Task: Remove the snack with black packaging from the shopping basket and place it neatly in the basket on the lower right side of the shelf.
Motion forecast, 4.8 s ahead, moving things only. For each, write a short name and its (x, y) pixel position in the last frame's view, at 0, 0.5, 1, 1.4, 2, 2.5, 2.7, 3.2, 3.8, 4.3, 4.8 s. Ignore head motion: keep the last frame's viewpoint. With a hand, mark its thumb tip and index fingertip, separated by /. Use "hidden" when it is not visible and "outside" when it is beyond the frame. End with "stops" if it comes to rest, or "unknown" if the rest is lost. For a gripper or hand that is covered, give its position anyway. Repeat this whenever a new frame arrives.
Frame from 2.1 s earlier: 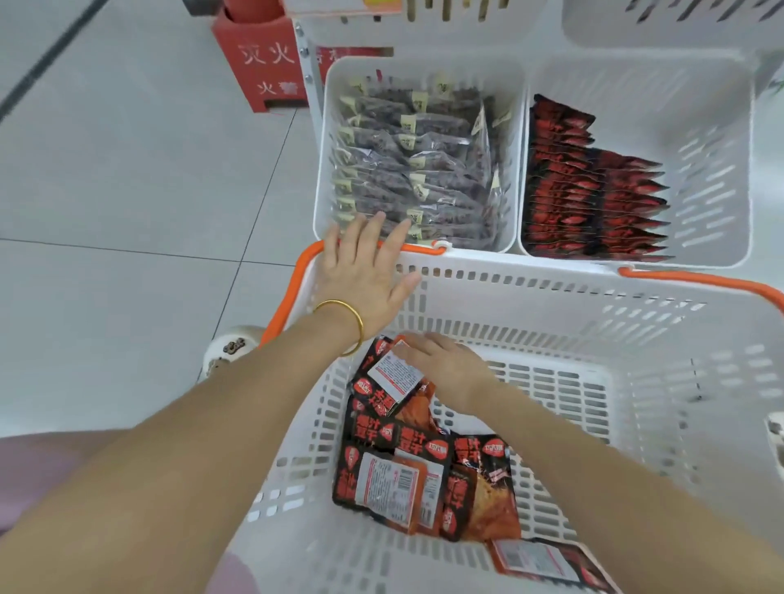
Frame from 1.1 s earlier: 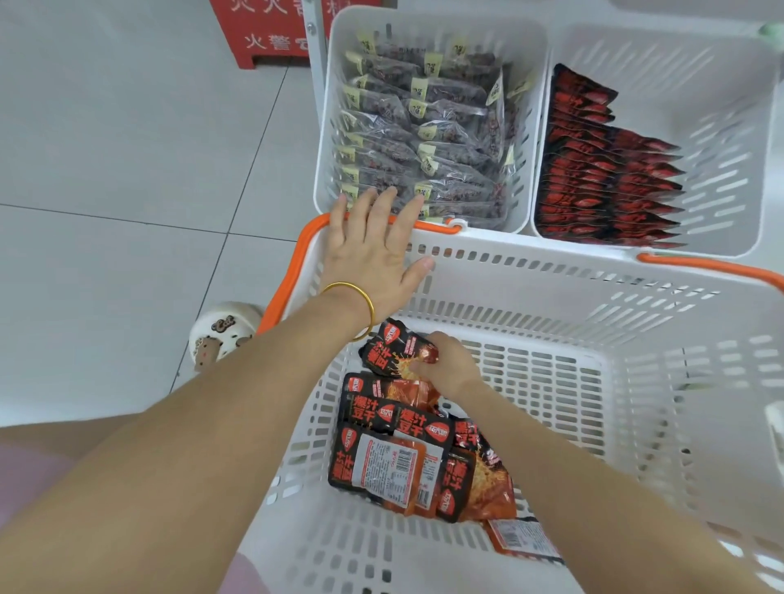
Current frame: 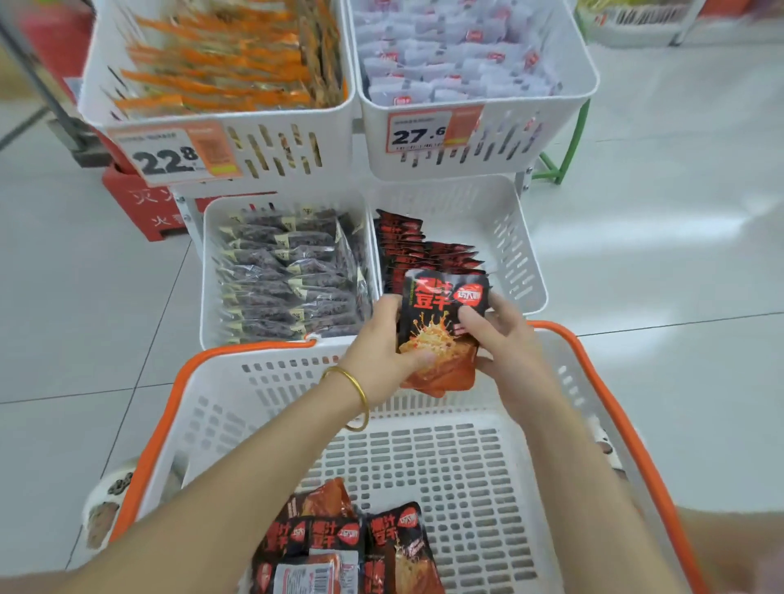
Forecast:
black and orange snack packets: (442, 331) (491, 214) (443, 236) (452, 238) stops
black and orange snack packets: (404, 551) hidden hidden hidden (406, 548) (402, 493) (356, 552) (376, 464) (415, 398) (417, 376) (428, 395)
left hand: (433, 348)/(418, 305) (422, 287)/(413, 260) (424, 293)/(416, 277) (421, 291)/(414, 267) (309, 429)/(319, 395) (309, 445)/(323, 410) (294, 445)/(307, 409) (333, 438)/(338, 410) (342, 347)/(373, 355) (357, 347)/(408, 355) (434, 392)/(440, 367)
right hand: (454, 313)/(461, 291) (490, 222)/(487, 205) (455, 230)/(445, 222) (473, 234)/(474, 212) (403, 509)/(402, 471) (407, 455)/(404, 450) (363, 512)/(361, 506) (409, 438)/(413, 433) (447, 383)/(449, 375) (448, 373)/(438, 356) (448, 358)/(444, 329)

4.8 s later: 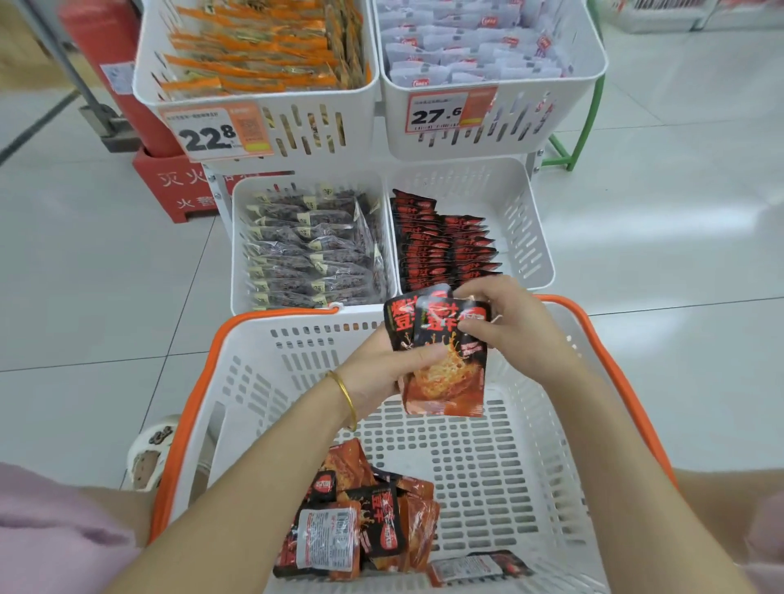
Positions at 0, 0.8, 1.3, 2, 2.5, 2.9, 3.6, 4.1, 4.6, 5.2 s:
black and orange snack packets: (441, 352) (503, 194) (451, 210) (462, 209) stops
black and orange snack packet: (478, 567) (478, 567) (478, 567) (478, 567) (479, 573) (475, 547) (364, 441) (369, 393) (416, 359) (470, 257)
black and orange snack packet: (377, 522) (377, 522) (377, 522) (377, 522) (377, 522) (377, 522) (383, 525) (459, 410) (443, 408) (482, 272)
left hand: (446, 348)/(452, 328) (443, 268)/(432, 239) (441, 266)/(434, 242) (441, 267)/(440, 244) (390, 403)/(396, 372) (392, 420)/(396, 391) (346, 419)/(340, 410) (342, 388)/(342, 381) (385, 363)/(391, 361) (453, 279)/(436, 264)
right hand: (459, 322)/(455, 295) (519, 188)/(522, 184) (465, 209)/(452, 208) (489, 418)/(469, 414) (453, 581)/(456, 539) (451, 523)/(450, 520) (381, 514)/(390, 514) (490, 421)/(476, 407) (462, 383)/(469, 366) (495, 276)/(498, 256)

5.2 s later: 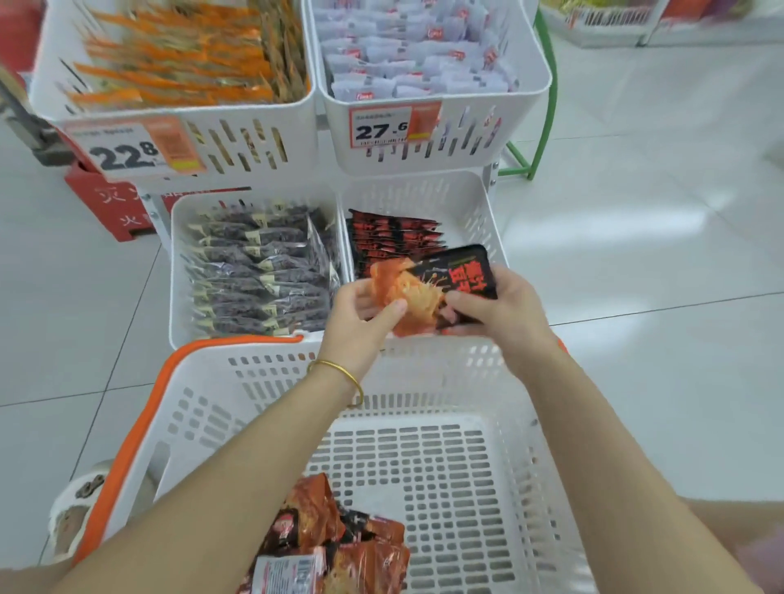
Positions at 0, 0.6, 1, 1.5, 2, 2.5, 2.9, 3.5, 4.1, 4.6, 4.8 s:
black and orange snack packet: (423, 276) (376, 207) (364, 212) (378, 201) stops
black and orange snack packet: (435, 291) (378, 211) (365, 217) (377, 209) (377, 209) (377, 209) (377, 209) (377, 209) hidden hidden hidden
black and orange snack packets: (303, 514) (303, 514) (303, 514) (303, 514) (303, 503) (322, 447) (351, 409) (391, 390) (419, 261) (428, 203) (406, 208)
left hand: (404, 300)/(387, 284) (383, 295)/(374, 286) (380, 298)/(372, 290) (375, 281)/(375, 264) (238, 411)/(258, 383) (239, 419)/(254, 392) (332, 409)/(301, 367) (358, 364)/(344, 334) (412, 280)/(395, 230) (399, 282)/(389, 260) (395, 287)/(384, 272)
right hand: (447, 296)/(450, 274) (398, 203)/(388, 193) (366, 210)/(373, 200) (411, 250)/(409, 225) (323, 489)/(327, 456) (346, 435)/(343, 438) (380, 423)/(377, 421) (406, 383)/(406, 366) (429, 259)/(426, 240) (438, 207)/(434, 195) (418, 208)/(417, 200)

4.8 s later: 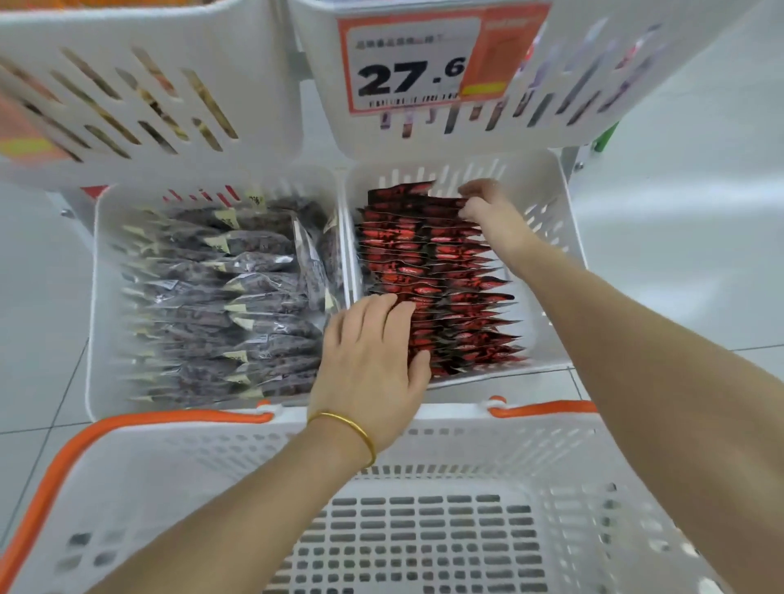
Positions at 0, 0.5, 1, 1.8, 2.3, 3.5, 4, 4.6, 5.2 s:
black and orange snack packets: outside outside outside outside outside (554, 221) (462, 189) (454, 186) (453, 188)
left hand: (421, 348)/(404, 312) (420, 343)/(404, 302) (306, 488)/(337, 436) (267, 577)/(298, 525) outside/(368, 517) (431, 335)/(425, 279) (440, 354)/(437, 312) (443, 350)/(439, 308) (437, 343)/(431, 302)
right hand: (459, 207)/(458, 192) (480, 195)/(486, 180) (407, 577)/(397, 546) outside (406, 573)/(432, 551) (564, 226)/(553, 206) (484, 188)/(481, 176) (470, 167)/(478, 175) (482, 230)/(508, 194)

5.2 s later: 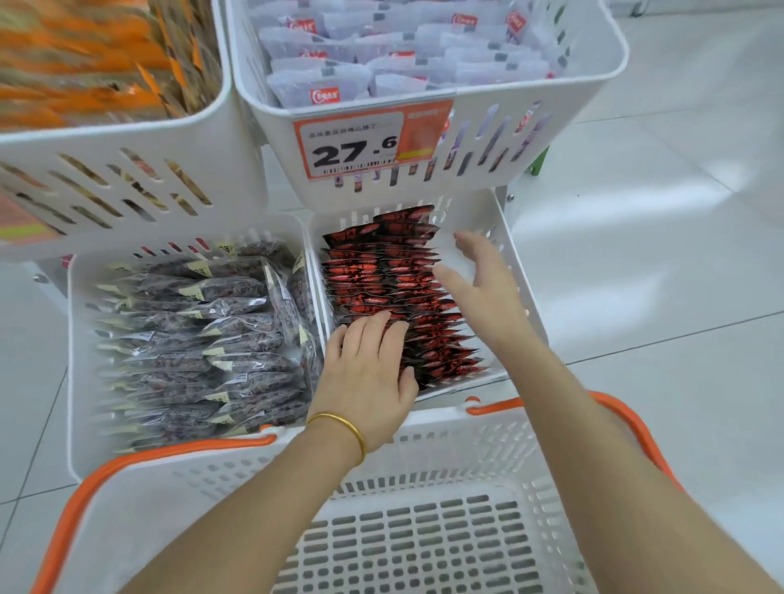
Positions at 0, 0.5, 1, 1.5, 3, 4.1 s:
black and orange snack packets: outside outside outside outside (446, 552) (453, 353)
left hand: (406, 366)/(398, 329) (292, 509)/(322, 467) outside/(250, 573) (293, 583)/(307, 515) (400, 392)/(442, 406) (369, 379)/(355, 315)
right hand: (435, 261)/(454, 228) outside/(350, 551) outside outside (462, 481)/(462, 417) (468, 349)/(483, 320)

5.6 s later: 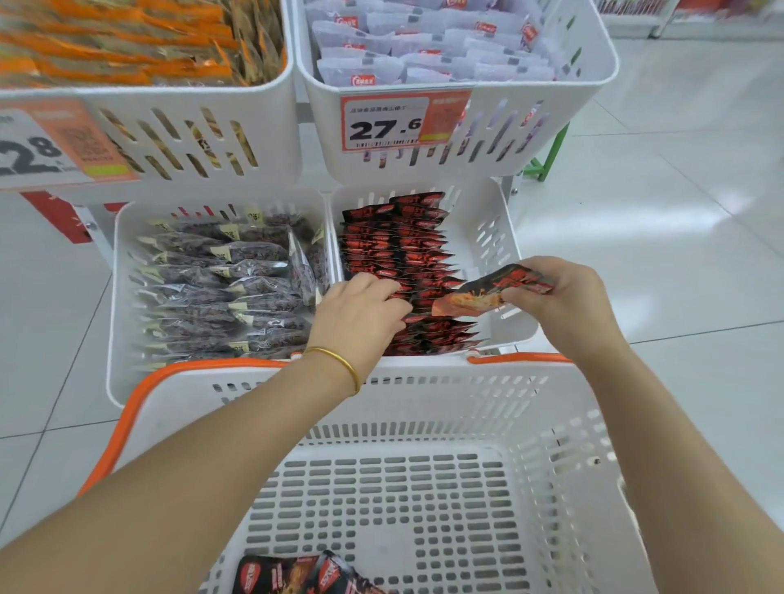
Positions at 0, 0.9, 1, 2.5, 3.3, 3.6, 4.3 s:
black and orange snack packets: (492, 291) (437, 311) (437, 311) (437, 311) hidden hidden hidden
black and orange snack packets: (306, 576) (306, 576) (306, 576) (306, 576) (311, 592) (297, 589) (328, 537)
left hand: (401, 314)/(408, 302) (408, 302)/(400, 265) (409, 310)/(402, 264) (405, 303)/(405, 262) (204, 553)/(235, 492) (195, 543)/(225, 481) (243, 492)/(258, 432)
right hand: (505, 293)/(497, 278) (440, 289)/(455, 251) (434, 292)/(449, 251) (434, 294)/(444, 233) outside/(336, 542) outside/(310, 563) (281, 560)/(292, 543)

